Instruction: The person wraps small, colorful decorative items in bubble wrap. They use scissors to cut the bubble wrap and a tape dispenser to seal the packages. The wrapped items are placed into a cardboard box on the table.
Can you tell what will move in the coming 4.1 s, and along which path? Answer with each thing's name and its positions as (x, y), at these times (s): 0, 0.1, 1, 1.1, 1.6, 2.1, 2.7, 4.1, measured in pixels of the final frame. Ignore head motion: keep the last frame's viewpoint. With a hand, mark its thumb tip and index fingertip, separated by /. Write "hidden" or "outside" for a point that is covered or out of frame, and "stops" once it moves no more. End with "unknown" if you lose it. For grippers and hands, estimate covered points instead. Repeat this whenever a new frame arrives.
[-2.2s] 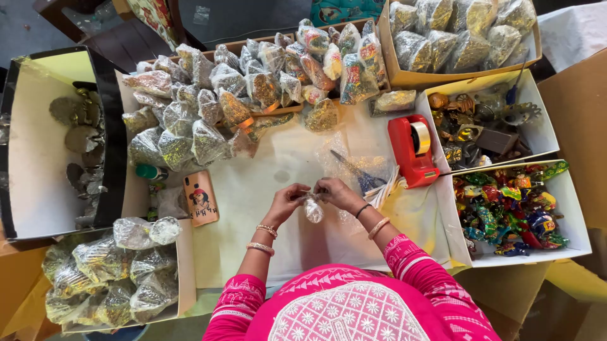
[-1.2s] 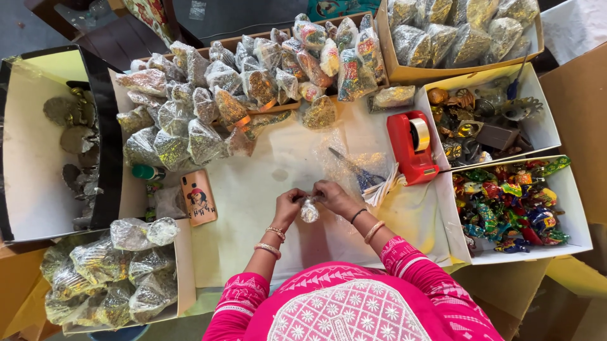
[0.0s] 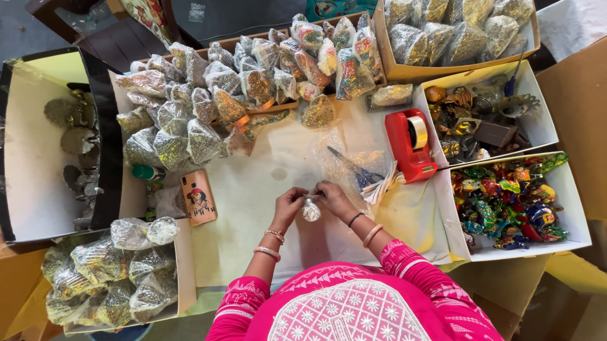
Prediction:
right hand: (313, 199)/(316, 195) (311, 198)/(314, 195) (313, 201)/(314, 195) (314, 202)/(314, 195) (313, 200)/(314, 199) (314, 197)/(314, 194) (322, 199)/(320, 188) (431, 170)/(438, 166)

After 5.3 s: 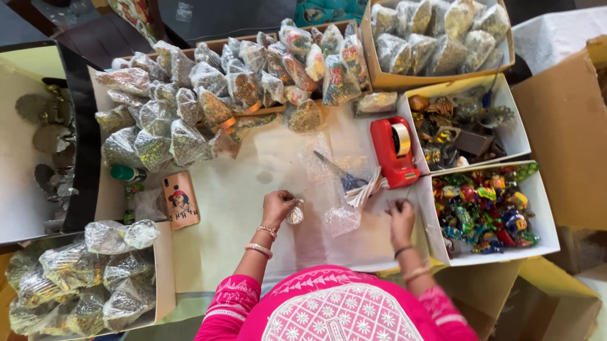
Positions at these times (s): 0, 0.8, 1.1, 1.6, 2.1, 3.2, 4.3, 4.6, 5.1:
small bubble-wrapped ornament: (295, 214) (295, 213) (293, 214) (294, 214) (296, 209) (277, 197) (252, 147) (224, 119) (204, 120)
larger bubble wrap sheet: (341, 221) (341, 221) (341, 221) (341, 221) (341, 221) (341, 221) (358, 189) stops
strip of clear tape: (396, 202) (297, 199) hidden hidden hidden hidden hidden hidden hidden
left hand: (297, 200)/(293, 199) (295, 199)/(292, 197) (295, 199)/(292, 197) (294, 200)/(291, 197) (290, 200)/(290, 198) (283, 202)/(280, 193) (258, 148)/(249, 145) (229, 117)/(217, 112) (202, 119)/(193, 118)
right hand: (390, 197)/(392, 198) (298, 197)/(299, 196) (298, 197)/(299, 196) (298, 203)/(297, 196) (299, 200)/(299, 198) (325, 182)/(323, 176) (353, 193)/(358, 180) stops

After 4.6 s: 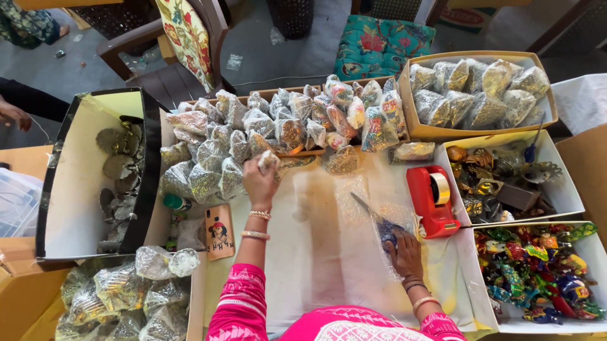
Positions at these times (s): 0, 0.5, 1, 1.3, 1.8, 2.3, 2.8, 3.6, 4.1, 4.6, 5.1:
small bubble-wrapped ornament: (268, 162) (250, 162) (253, 163) (252, 164) stops
small bubble wrap sheet: (353, 201) (353, 201) (353, 201) (353, 201) (353, 201) (346, 210) (344, 220) (341, 219) (325, 229) (334, 223) (339, 222)
larger bubble wrap sheet: (396, 237) (395, 237) (397, 236) (397, 236) (402, 234) (413, 241) (405, 226) (363, 256) (364, 265) stops
left hand: (275, 161)/(264, 156) (250, 161)/(242, 160) (245, 160)/(241, 150) (252, 169)/(244, 153) (330, 214)/(331, 205) (347, 240)/(347, 231) (337, 232)/(335, 218) (341, 232)/(339, 219) (320, 225)/(317, 225) (328, 226)/(323, 218) (342, 236)/(337, 232)
right hand: (387, 241)/(394, 230) (388, 241)/(393, 229) (389, 241)/(395, 229) (390, 240)/(396, 229) (393, 243)/(403, 229) (413, 241)/(419, 229) (387, 249)/(387, 241) (346, 236)/(344, 227) (352, 256)/(353, 232) (338, 231)/(338, 228) (345, 227)/(347, 222)

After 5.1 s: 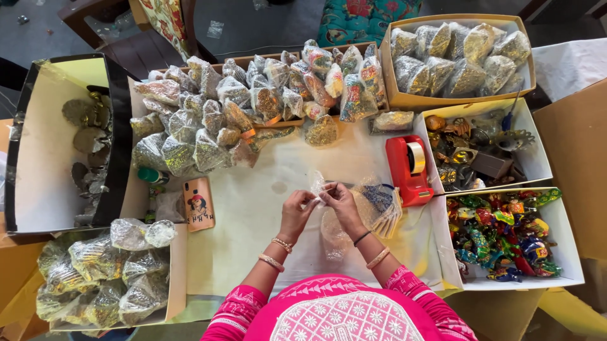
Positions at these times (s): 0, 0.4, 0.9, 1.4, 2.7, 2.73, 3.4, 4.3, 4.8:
small orange-brown figurine: (435, 123) (435, 123) (435, 123) (435, 123) (435, 123) (435, 123) (435, 123) (438, 116) (461, 120)
left hand: (318, 201)/(313, 198) (298, 194)/(297, 194) (295, 207)/(297, 201) (294, 195)/(296, 192) (306, 204)/(304, 182) (306, 205)/(304, 182) (304, 204)/(301, 182) (305, 204)/(301, 183) (304, 207)/(295, 185)
right hand: (322, 193)/(324, 188) (334, 188)/(334, 189) (332, 190)/(338, 188) (334, 185)/(336, 182) (331, 211)/(329, 190) (334, 212)/(331, 190) (438, 186)/(438, 179) (435, 115)/(451, 119) (451, 122)/(466, 114)

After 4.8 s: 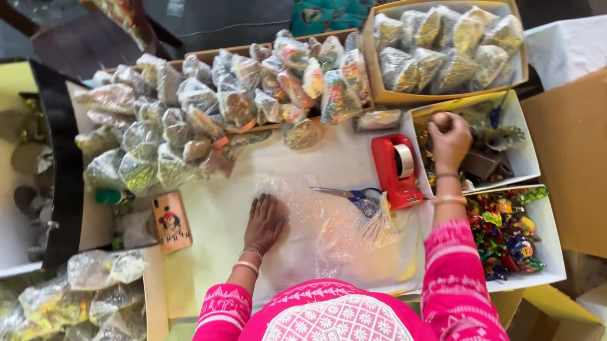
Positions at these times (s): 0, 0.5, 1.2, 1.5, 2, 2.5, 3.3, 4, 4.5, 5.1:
small orange-brown figurine: (441, 120) (293, 195) (289, 204) (289, 204) (291, 203) (291, 206) (298, 201) (288, 204) (295, 201) (295, 202)
bundle of pale sticks: (379, 219) (379, 219) (379, 219) (378, 207) (377, 211) (324, 186) (311, 182) (321, 196) (374, 213) (374, 213)
small bubble wrap sheet: (285, 197) (285, 197) (285, 197) (285, 197) (285, 197) (285, 197) (285, 197) (285, 197) (285, 197) (299, 190)
left hand: (285, 219)/(274, 197) (282, 223)/(268, 202) (282, 222)/(269, 202) (281, 219)/(268, 199) (290, 216)/(274, 192) (296, 217)/(282, 189) (304, 198)/(301, 191) (286, 194)/(287, 183) (290, 198)/(290, 187) (288, 203)/(286, 193)
right hand: (432, 124)/(446, 116) (303, 213)/(297, 203) (313, 213)/(313, 200) (360, 220)/(366, 204) (373, 226)/(387, 212) (330, 207)/(329, 200) (309, 192)/(305, 185) (327, 211)/(329, 206) (329, 221)/(334, 209) (309, 191)/(313, 181)

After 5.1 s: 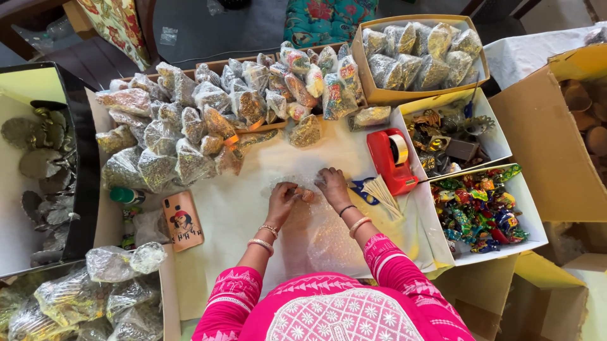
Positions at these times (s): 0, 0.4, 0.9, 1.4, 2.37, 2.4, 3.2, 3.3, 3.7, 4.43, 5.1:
small bubble wrap sheet: (305, 185) (296, 189) (294, 191) (289, 189) (292, 193) (292, 193) (290, 191) (291, 190) (293, 192) stops
left hand: (297, 196)/(295, 186) (296, 197)/(290, 185) (288, 195)/(290, 182) (278, 183)/(276, 179) (279, 187)/(283, 184) (278, 187)/(282, 184) (287, 192)/(280, 180) (289, 191)/(282, 178) (289, 193)/(287, 189) stops
right hand: (316, 183)/(319, 174) (308, 200)/(308, 195) (306, 209)/(302, 205) (303, 207)/(296, 196) (304, 204)/(289, 192) (304, 204)/(289, 193) (305, 203)/(290, 185) (303, 204)/(290, 186) (304, 205)/(292, 187) (304, 205)/(295, 193) (305, 205)/(296, 193)

